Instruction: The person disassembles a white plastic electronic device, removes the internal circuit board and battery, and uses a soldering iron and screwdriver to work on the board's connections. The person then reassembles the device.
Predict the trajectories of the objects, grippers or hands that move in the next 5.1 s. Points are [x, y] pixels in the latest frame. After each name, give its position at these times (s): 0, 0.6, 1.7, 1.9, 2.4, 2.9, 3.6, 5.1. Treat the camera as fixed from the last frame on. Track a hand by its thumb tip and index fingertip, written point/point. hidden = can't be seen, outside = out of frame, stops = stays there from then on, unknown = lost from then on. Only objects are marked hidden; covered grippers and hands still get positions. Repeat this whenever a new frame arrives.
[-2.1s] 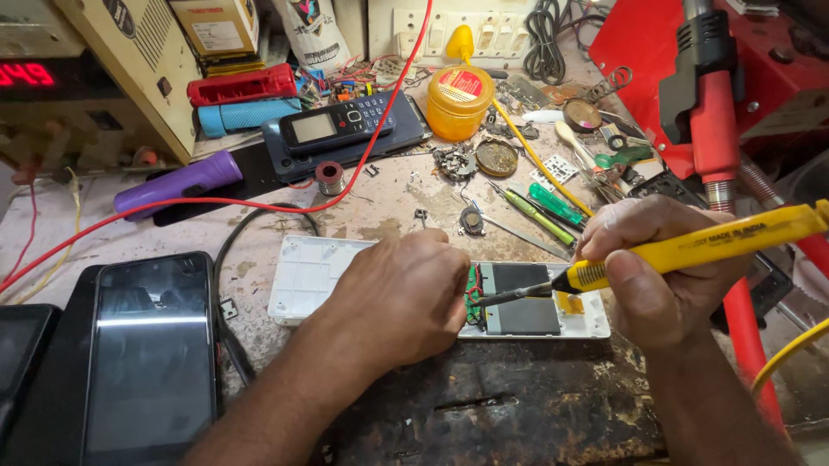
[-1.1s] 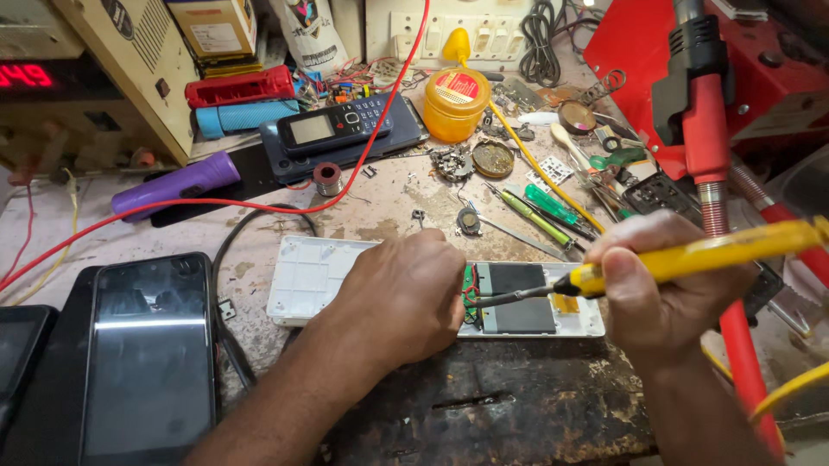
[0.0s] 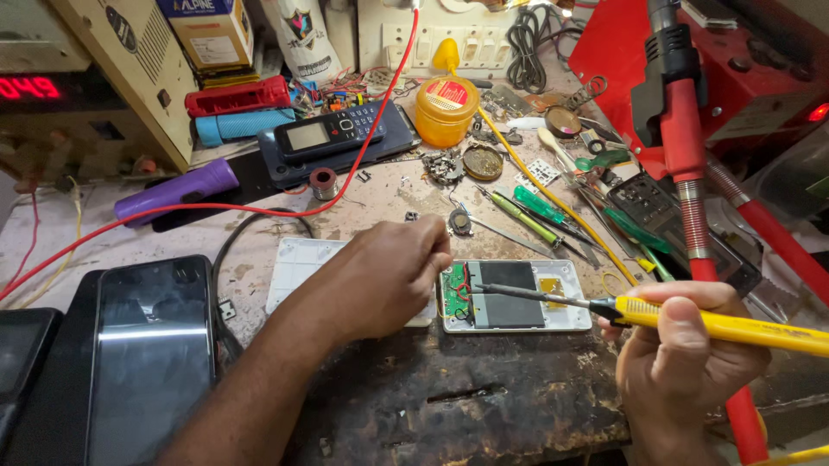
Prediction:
yellow soldering iron: [706, 325] [730, 327] [621, 301] [551, 259] [488, 253] [501, 255] [489, 249] [520, 242]
white device case with circuit board and battery: [514, 296] [514, 296] [514, 296] [514, 296] [514, 296] [514, 296] [499, 302] [486, 290]
left hand: [446, 256]/[431, 259] [442, 225]/[448, 205] [411, 280]/[401, 280] [419, 260]/[406, 262] [420, 267]/[404, 263] [418, 255]/[414, 257] [425, 262]/[415, 249] [410, 250]/[408, 250]
right hand: [681, 308]/[647, 309] [705, 309]/[667, 314] [549, 294]/[575, 233] [511, 243]/[513, 224] [435, 276]/[454, 233] [463, 276]/[471, 230] [445, 267]/[463, 220] [487, 257]/[494, 212]

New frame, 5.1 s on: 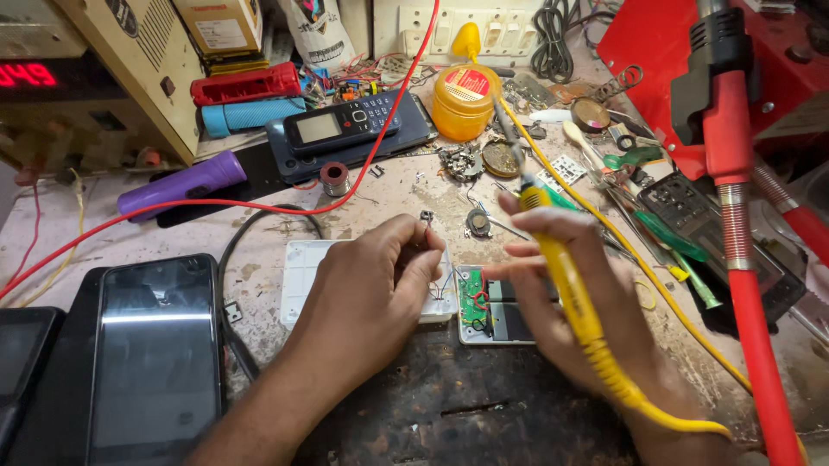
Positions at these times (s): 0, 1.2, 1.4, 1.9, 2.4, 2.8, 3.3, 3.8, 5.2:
yellow soldering iron: [554, 255] [555, 312] [547, 315] [548, 306] [566, 309] [559, 305] [558, 305] [515, 335] [564, 335]
left hand: [433, 260]/[430, 258] [457, 342]/[438, 318] [447, 334]/[434, 323] [446, 314]/[440, 308] [431, 295]/[438, 281] [456, 328]/[444, 323] [450, 318]/[440, 316] [438, 317]/[436, 301] [443, 318]/[436, 318]
right hand: [515, 268]/[527, 221] [496, 347]/[529, 286] [491, 355]/[511, 288] [493, 353]/[515, 281] [507, 351]/[535, 282] [501, 348]/[521, 273] [500, 351]/[520, 275] [502, 356]/[488, 310] [494, 353]/[531, 312]

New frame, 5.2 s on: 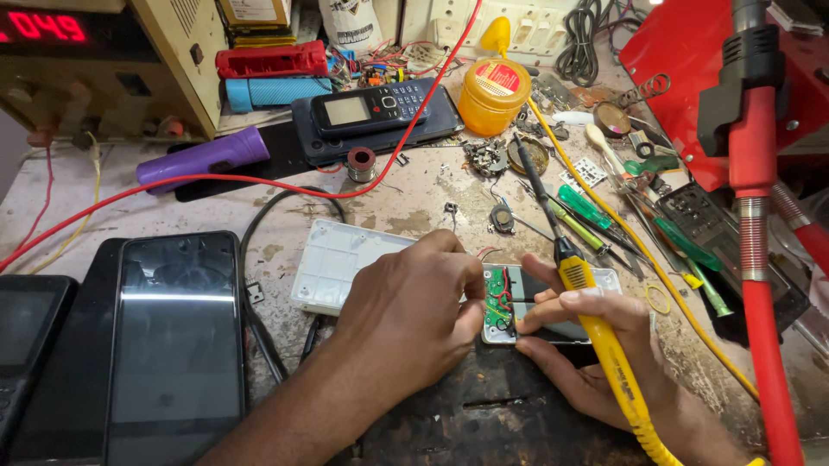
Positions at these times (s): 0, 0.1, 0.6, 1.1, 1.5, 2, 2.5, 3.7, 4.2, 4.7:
yellow soldering iron: [598, 329] [601, 328] [581, 334] [791, 235] [736, 272] [726, 298] [715, 334] [727, 339] [765, 336] [769, 375]
white device case with circuit board and battery: [544, 304] [544, 304] [546, 300] [565, 311] [565, 311] [565, 311] [565, 311] [565, 311] [565, 311] [558, 321]
left hand: [478, 305]/[469, 304] [477, 306]/[468, 302] [473, 315]/[471, 311] [486, 294]/[477, 280] [492, 289]/[487, 277] [495, 284]/[487, 281] [494, 288]/[487, 283] [488, 271]/[483, 269] [489, 333]/[491, 313] [495, 324]/[488, 311]
right hand: [521, 343]/[571, 303] [521, 344]/[573, 302] [511, 348]/[552, 299] [805, 237]/[740, 233] [696, 270]/[676, 268] [691, 295]/[675, 285] [681, 329]/[667, 306] [701, 337]/[685, 313] [753, 350]/[716, 337] [737, 352]/[732, 334]

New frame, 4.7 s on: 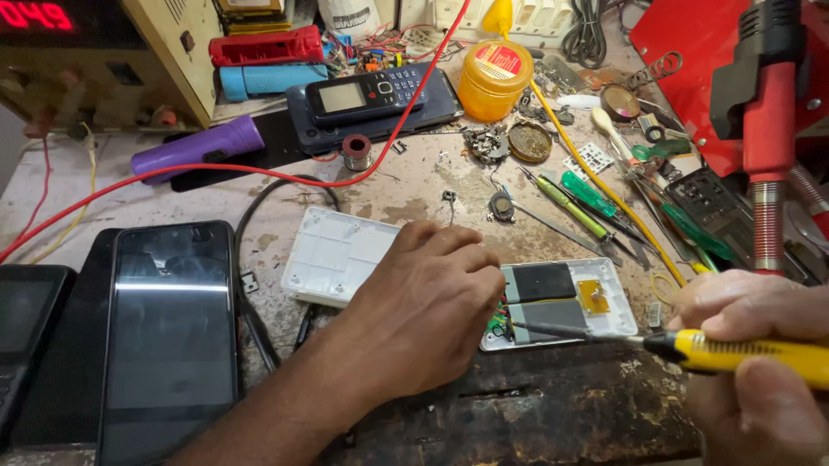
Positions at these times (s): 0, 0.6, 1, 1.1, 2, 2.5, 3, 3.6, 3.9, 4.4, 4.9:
yellow soldering iron: [771, 359] [718, 356] [698, 354] [700, 351] [690, 329] [759, 330] [710, 334] [704, 333] [702, 335] [761, 320] [788, 390]
white device case with circuit board and battery: [554, 304] [545, 303] [543, 303] [544, 303] [542, 303] [539, 309] [538, 308] [537, 306] [539, 305] stops
white plastic cover with thin wires: [352, 258] [352, 258] [352, 258] [352, 258] [352, 258] [352, 258] [352, 258] [352, 258] [352, 258] [352, 258] [320, 254]
left hand: [490, 307]/[483, 294] [485, 304]/[480, 292] [484, 305]/[480, 292] [485, 309]/[480, 295] [463, 314]/[475, 305] [478, 302]/[471, 301] [475, 303]/[470, 298] [475, 305]/[470, 296] [478, 300]/[475, 292] [473, 295]/[473, 288] [411, 238]/[423, 216]
right hand: [738, 335]/[734, 317] [680, 346]/[671, 319] [653, 339]/[653, 316] [656, 334]/[653, 312] [617, 319]/[623, 304] [748, 305]/[718, 294] [671, 317]/[660, 302] [665, 317]/[655, 302] [666, 323]/[655, 307] [751, 297]/[719, 297] [767, 377]/[757, 348]

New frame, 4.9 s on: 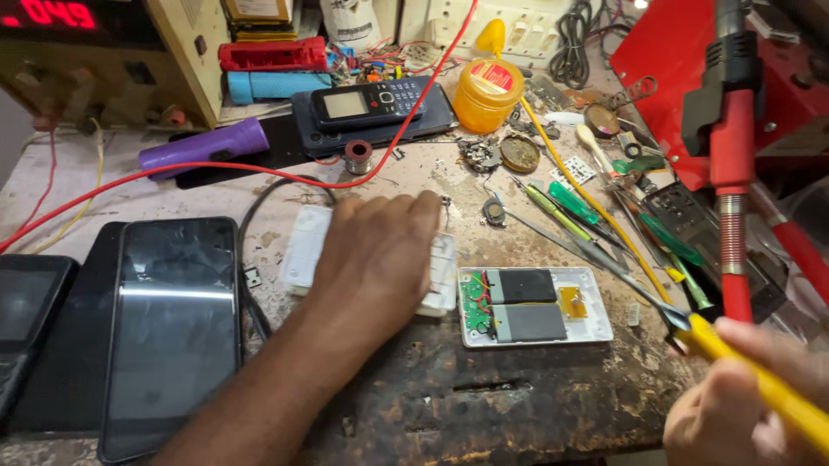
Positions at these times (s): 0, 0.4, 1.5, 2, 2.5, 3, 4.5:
yellow soldering iron: [751, 379] outside outside [716, 72] [706, 95] stops
white device case with circuit board and battery: [534, 307] [534, 307] [550, 299] [553, 274] [558, 270] [502, 262] [519, 311]
white plastic cover with thin wires: [324, 252] [276, 246] [341, 239] stops
left hand: [412, 240]/[424, 219] [389, 192]/[393, 155] [520, 350]/[511, 241] [534, 319]/[526, 192] [531, 300]/[510, 181] [501, 218]/[476, 168] [548, 333]/[498, 271]
right hand: [734, 369]/[725, 345] [660, 462]/[665, 455] outside [673, 91]/[694, 77] [557, 350]/[593, 230] [521, 343]/[541, 246] [666, 187]/[668, 169]

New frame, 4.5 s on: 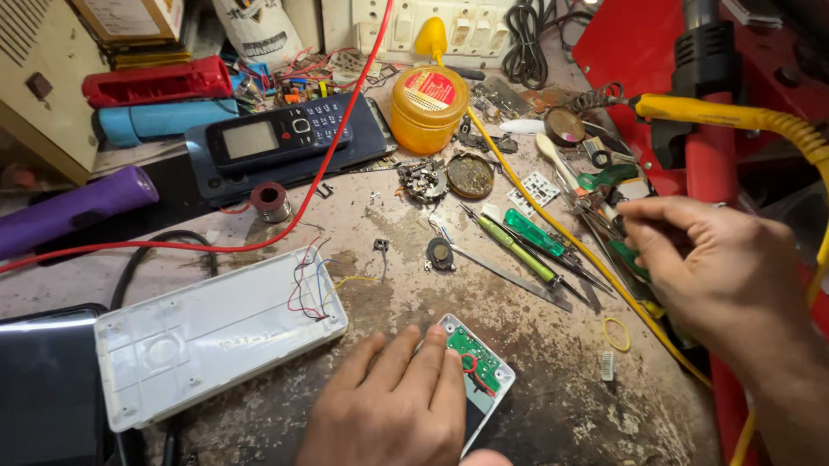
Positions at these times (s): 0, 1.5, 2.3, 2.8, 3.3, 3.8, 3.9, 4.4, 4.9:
white device case with circuit board and battery: [466, 395] [467, 402] [464, 405] [462, 410] [455, 407] [454, 407] [464, 401] [480, 406] [472, 409]
green-handled screwdriver: [536, 234] [567, 289] [544, 317] [530, 335] [542, 323] [545, 320] [546, 318] [545, 323] [546, 331]
left hand: [500, 428]/[438, 346] outside/[460, 369] outside/[453, 346] outside/[455, 342] outside/[451, 345] outside/[451, 332] [494, 414]/[470, 335] [472, 369]/[483, 350] [477, 369]/[482, 353]
right hand: [631, 227]/[632, 203] [560, 310]/[618, 244] [526, 335]/[602, 260] [549, 340]/[567, 304] [561, 319]/[563, 285] [574, 329]/[579, 290] [577, 314]/[574, 276] [568, 318]/[569, 280] [567, 344]/[572, 313]

